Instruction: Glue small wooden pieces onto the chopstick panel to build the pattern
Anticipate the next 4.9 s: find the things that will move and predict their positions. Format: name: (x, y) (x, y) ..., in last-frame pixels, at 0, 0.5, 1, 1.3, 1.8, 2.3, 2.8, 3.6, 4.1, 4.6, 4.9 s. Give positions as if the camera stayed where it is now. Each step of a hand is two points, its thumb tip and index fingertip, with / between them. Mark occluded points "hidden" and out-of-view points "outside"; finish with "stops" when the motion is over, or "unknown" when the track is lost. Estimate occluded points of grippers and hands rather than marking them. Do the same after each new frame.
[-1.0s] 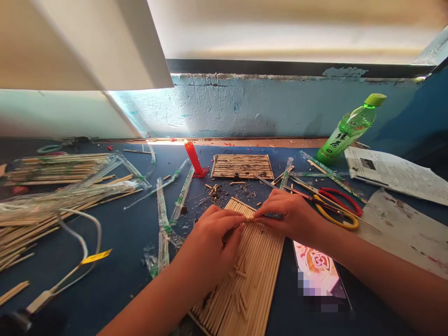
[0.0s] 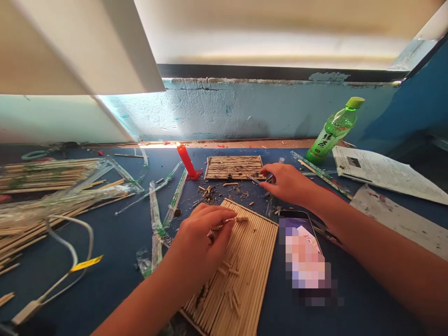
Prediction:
translucent hot glue stick: (258, 182) (257, 180) (263, 155) (267, 145) (261, 152) (237, 150) (187, 139) stops
small cut chopstick piece: hidden hidden hidden hidden hidden (243, 244) (246, 234) (231, 220) (233, 225) stops
left hand: (232, 223)/(240, 219) (227, 219)/(235, 215) (228, 220)/(235, 217) (230, 238)/(235, 243) (234, 270)/(234, 285) (238, 244)/(244, 253) (236, 240)/(243, 242) (224, 223)/(231, 224) (224, 228)/(232, 229) stops
right hand: (262, 185)/(260, 177) (260, 183)/(260, 184) (268, 161)/(264, 165) (273, 153)/(269, 155) (268, 158)/(264, 160) (247, 157)/(241, 155) (203, 143)/(197, 145) stops

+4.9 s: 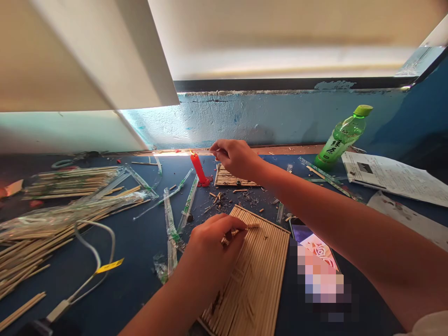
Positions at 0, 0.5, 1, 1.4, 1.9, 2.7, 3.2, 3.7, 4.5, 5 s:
translucent hot glue stick: (204, 150) (204, 150) (204, 150) (204, 150) (204, 150) (209, 149) (269, 197) (263, 207) (260, 210) (260, 210)
small cut chopstick piece: (247, 230) (247, 230) (247, 230) (248, 230) (247, 230) (245, 226) (238, 210) stops
left hand: (240, 232)/(247, 234) (239, 234)/(247, 235) (239, 235)/(248, 237) (239, 234)/(248, 237) (240, 235)/(248, 238) (238, 231)/(245, 229) (238, 213)/(235, 213) stops
right hand: (217, 152)/(211, 155) (217, 153)/(212, 156) (216, 153)/(211, 156) (215, 153)/(212, 156) (216, 154)/(212, 156) (222, 153)/(219, 156) (280, 199)/(273, 204) (278, 212)/(270, 216) (275, 215)/(266, 218) (275, 212)/(269, 221)

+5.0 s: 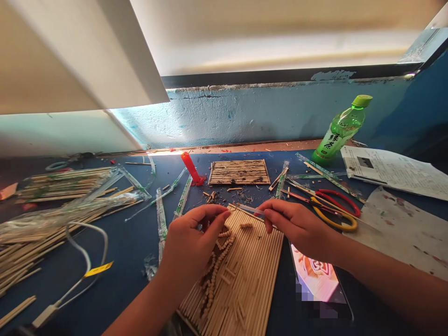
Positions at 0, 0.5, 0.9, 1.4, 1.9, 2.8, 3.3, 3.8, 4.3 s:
translucent hot glue stick: (252, 210) (267, 181) (261, 185) (260, 191) stops
small cut chopstick piece: (230, 211) (231, 213) (231, 214) (233, 215) (236, 215) (243, 225) stops
left hand: (230, 214)/(226, 215) (232, 216)/(228, 219) (230, 217)/(227, 221) (232, 219)/(232, 224) (234, 221)/(236, 223) (239, 231)/(246, 225) (240, 231)/(247, 227) (239, 233)/(247, 229) (237, 230)/(245, 224)
right hand: (266, 212)/(261, 221) (267, 185)/(269, 188) (263, 191)/(266, 189) (243, 223)/(230, 215) (244, 218)/(234, 215) (261, 225)/(255, 225) (260, 225)/(253, 226) (256, 228)/(253, 225) (259, 225)/(253, 221)

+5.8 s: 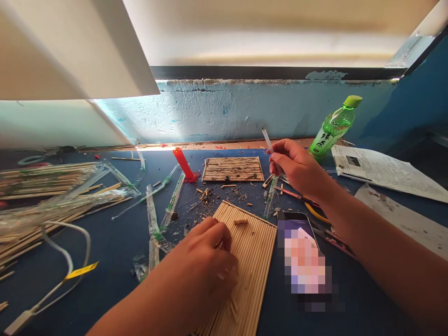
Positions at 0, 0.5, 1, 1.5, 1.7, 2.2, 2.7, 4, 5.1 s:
translucent hot glue stick: (269, 144) (259, 148) (255, 153) (252, 155) (236, 156) (189, 145) stops
small cut chopstick piece: hidden hidden hidden (243, 259) (250, 259) (249, 260) (248, 255) (240, 236) (233, 224)
left hand: (230, 269)/(232, 285) (220, 266)/(225, 282) (224, 273)/(229, 285) (233, 259)/(239, 271) (240, 258)/(248, 262) (242, 260)/(251, 263) (243, 258)/(250, 254) (241, 236)/(242, 234) (234, 227)/(234, 226)
right hand: (272, 156)/(268, 156) (267, 162)/(263, 160) (263, 165)/(259, 164) (262, 166)/(256, 163) (249, 164)/(244, 163) (200, 148)/(196, 152) (197, 147)/(194, 150) stops

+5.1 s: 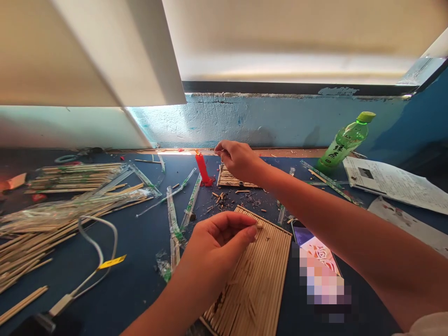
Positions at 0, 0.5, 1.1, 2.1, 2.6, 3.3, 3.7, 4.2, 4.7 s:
translucent hot glue stick: (210, 151) (240, 159) (252, 196) (254, 194) (265, 187) (269, 193) (270, 193) (277, 192) (277, 192)
small cut chopstick piece: (258, 225) (240, 207) (236, 199) (236, 200) (233, 200) (240, 207) (242, 207) (255, 220) (252, 221)
left hand: (260, 228)/(258, 227) (242, 207)/(239, 207) (236, 203)/(233, 202) (239, 204)/(233, 204) (235, 202)/(232, 205) (242, 208)/(240, 212) (245, 207)/(242, 214) (253, 222)/(251, 226) (251, 226)/(255, 223)
right hand: (220, 153)/(216, 157) (249, 161)/(243, 169) (265, 203)/(262, 211) (266, 201)/(262, 209) (268, 196)/(266, 205) (271, 199)/(273, 201) (272, 197)/(272, 195) (262, 228)/(252, 217) (274, 214)/(270, 212)

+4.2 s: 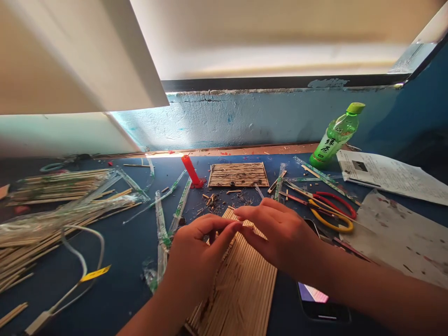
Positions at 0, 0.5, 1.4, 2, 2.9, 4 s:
left hand: (238, 226)/(237, 229) (237, 230)/(241, 226) (239, 236)/(249, 232) (239, 238)/(250, 234) (239, 237)/(250, 233) (238, 235)/(243, 229)
right hand: (247, 232)/(236, 221) (261, 215)/(258, 214) (261, 227)/(256, 228) (258, 229)/(257, 228) (258, 231)/(257, 229) (302, 243)/(288, 211)

